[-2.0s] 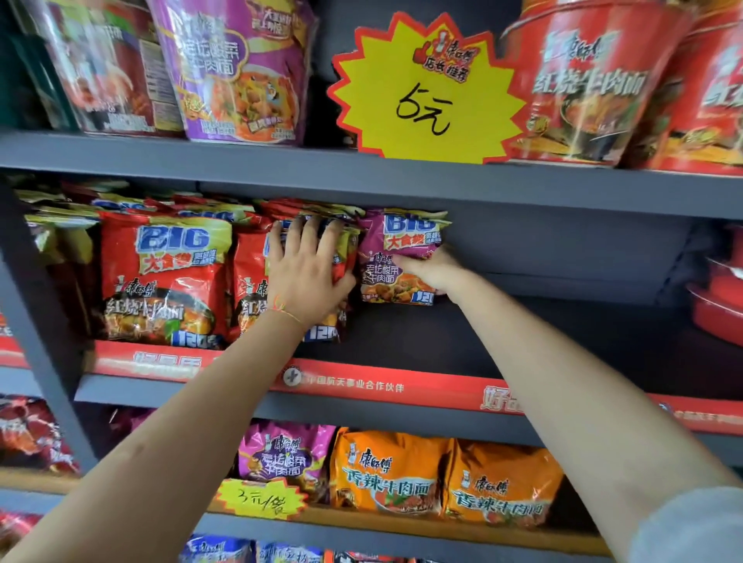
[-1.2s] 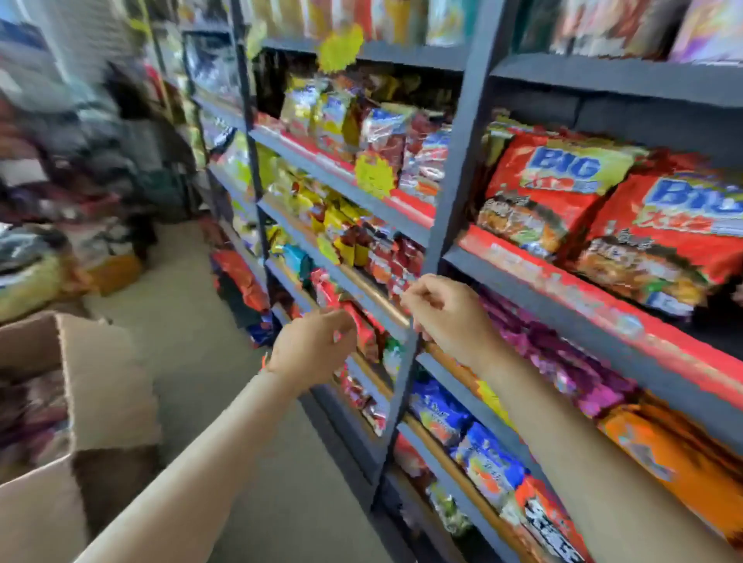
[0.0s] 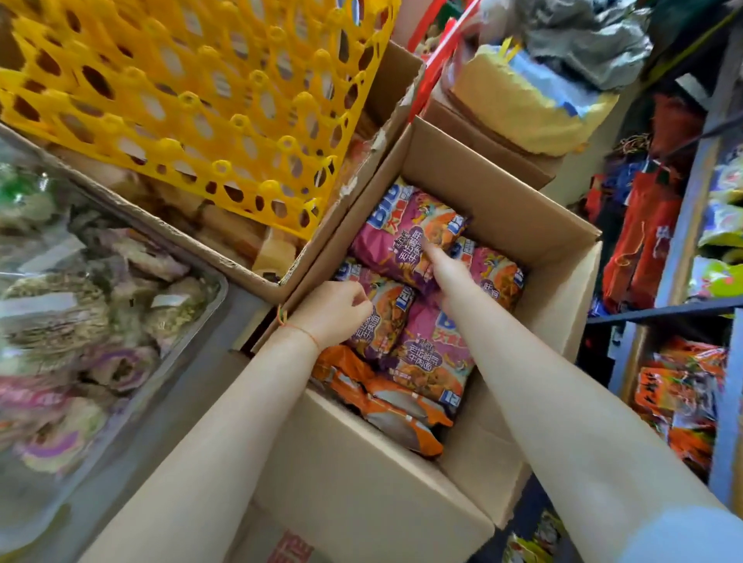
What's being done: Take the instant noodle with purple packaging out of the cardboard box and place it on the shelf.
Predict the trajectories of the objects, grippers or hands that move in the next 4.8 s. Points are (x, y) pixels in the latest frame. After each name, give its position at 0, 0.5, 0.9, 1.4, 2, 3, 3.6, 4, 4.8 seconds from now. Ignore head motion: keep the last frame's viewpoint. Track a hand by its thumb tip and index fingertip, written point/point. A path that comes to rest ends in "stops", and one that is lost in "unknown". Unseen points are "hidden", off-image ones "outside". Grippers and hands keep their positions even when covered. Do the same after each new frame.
pair of purple instant noodle packets: (407, 232) (404, 230) (425, 247) (630, 350) hidden hidden hidden hidden hidden
left hand: (369, 300)/(364, 307) (369, 294)/(362, 302) (373, 302)/(363, 309) (605, 349)/(574, 313) unknown
right hand: (415, 236)/(434, 265) (407, 212)/(409, 246) (429, 237)/(427, 250) (660, 379)/(605, 346) unknown

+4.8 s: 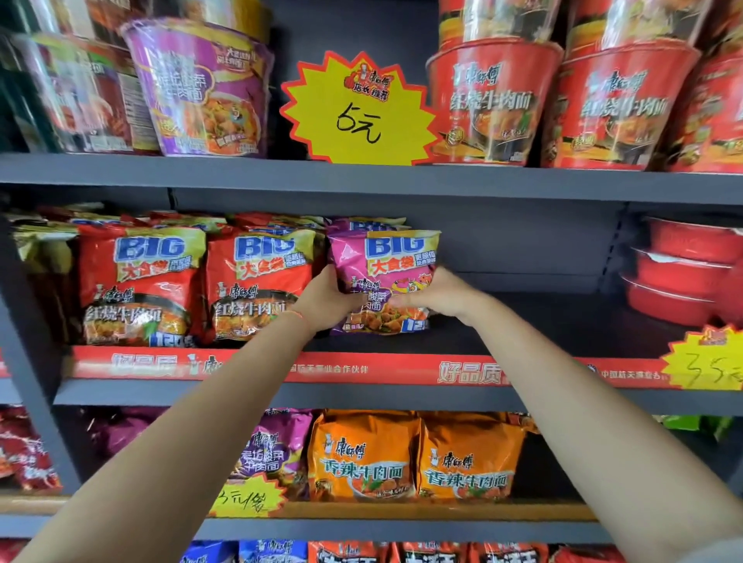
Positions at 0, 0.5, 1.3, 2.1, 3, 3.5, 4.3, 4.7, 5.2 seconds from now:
left hand: (368, 298)/(349, 281) (370, 322)/(384, 250) (381, 314)/(389, 249) unknown
right hand: (386, 303)/(394, 282) (362, 293)/(377, 266) (393, 275)/(420, 264) unknown

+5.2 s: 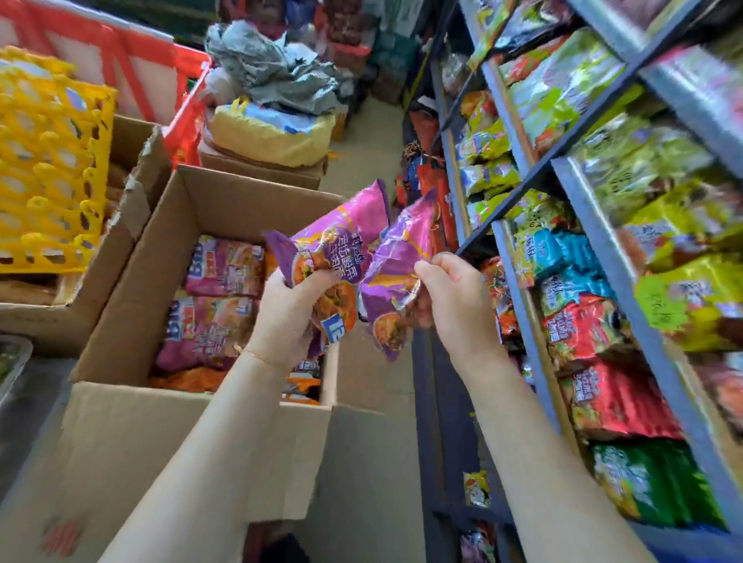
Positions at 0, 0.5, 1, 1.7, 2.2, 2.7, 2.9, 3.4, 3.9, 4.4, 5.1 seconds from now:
purple instant noodle packet: (331, 258) outside hidden hidden hidden hidden hidden hidden hidden hidden hidden
purple instant noodle packet: (398, 273) outside hidden hidden hidden hidden hidden hidden hidden hidden hidden
left hand: (337, 276)/(337, 259) outside unknown
right hand: (415, 261)/(431, 292) outside unknown

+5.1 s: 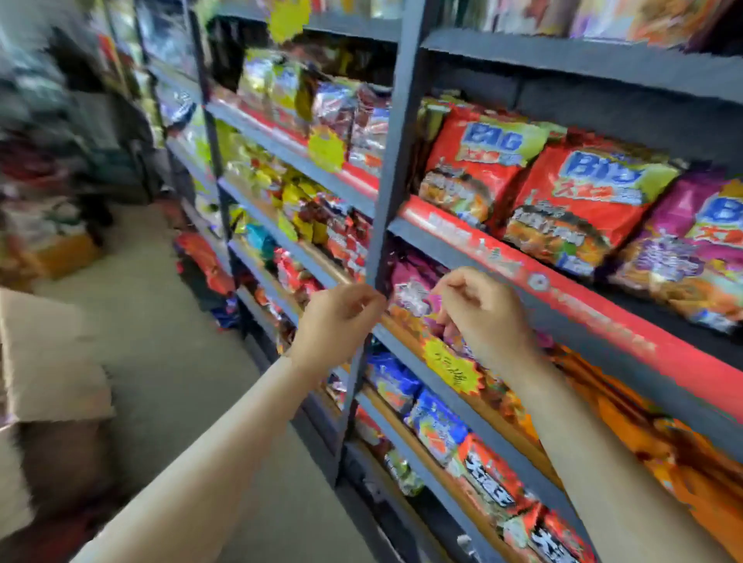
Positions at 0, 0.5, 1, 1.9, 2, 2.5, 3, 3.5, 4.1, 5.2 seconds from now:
left hand: (376, 301)/(376, 315) outside outside outside outside outside outside outside outside outside
right hand: (439, 291)/(435, 303) outside outside outside outside outside outside outside outside/(6, 278) outside

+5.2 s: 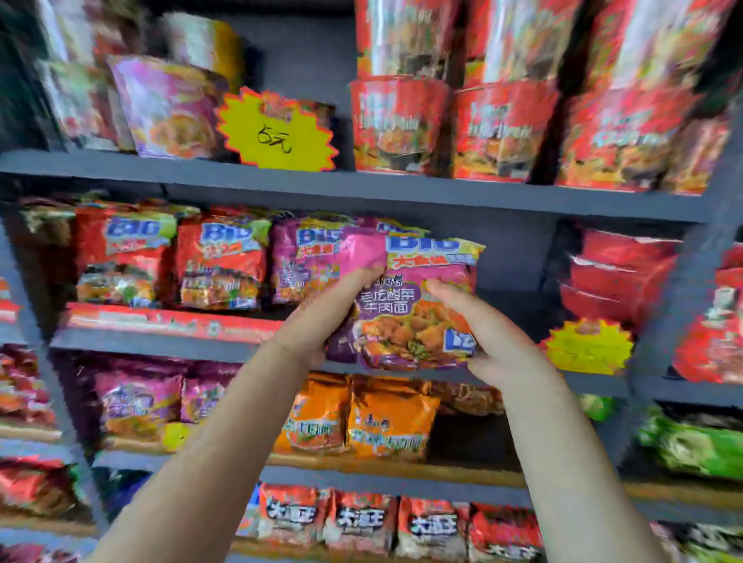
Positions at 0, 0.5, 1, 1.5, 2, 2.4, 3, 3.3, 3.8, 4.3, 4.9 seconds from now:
purple instant noodle packet: (412, 300) (398, 254) (381, 271) stops
left hand: (390, 278)/(390, 298) (389, 270)/(373, 248) (366, 294)/(336, 235) (366, 275)/(341, 240) (50, 463)/(53, 478) unknown
right hand: (426, 297)/(411, 297) (397, 258)/(405, 263) (374, 278)/(387, 275) (425, 256)/(439, 263) (143, 427)/(160, 436) outside unknown

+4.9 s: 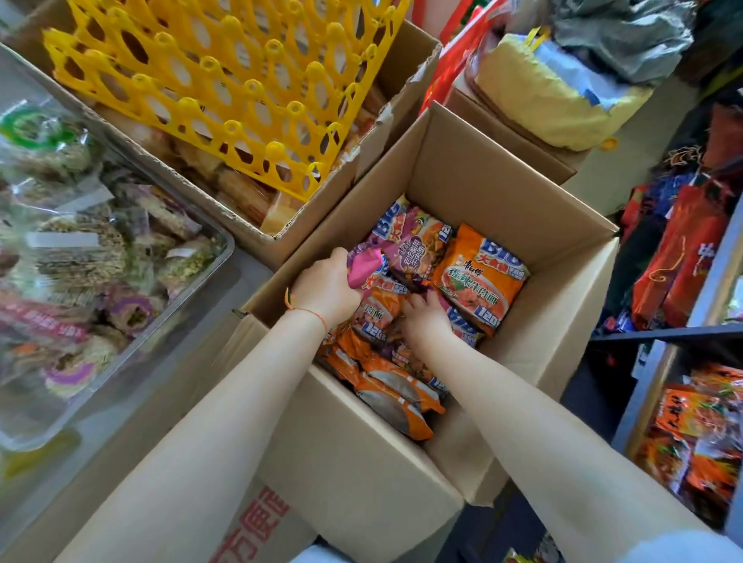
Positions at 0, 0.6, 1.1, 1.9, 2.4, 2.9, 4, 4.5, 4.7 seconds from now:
purple instant noodle packet: (362, 269) (400, 259) (612, 293) hidden hidden hidden hidden hidden hidden
purple instant noodle packet: (435, 337) (413, 328) (717, 458) hidden hidden hidden hidden hidden hidden
left hand: (365, 285)/(348, 270) (412, 270)/(396, 270) (671, 314)/(675, 292) unknown
right hand: (413, 351)/(402, 318) (441, 323)/(418, 295) (728, 465)/outside unknown

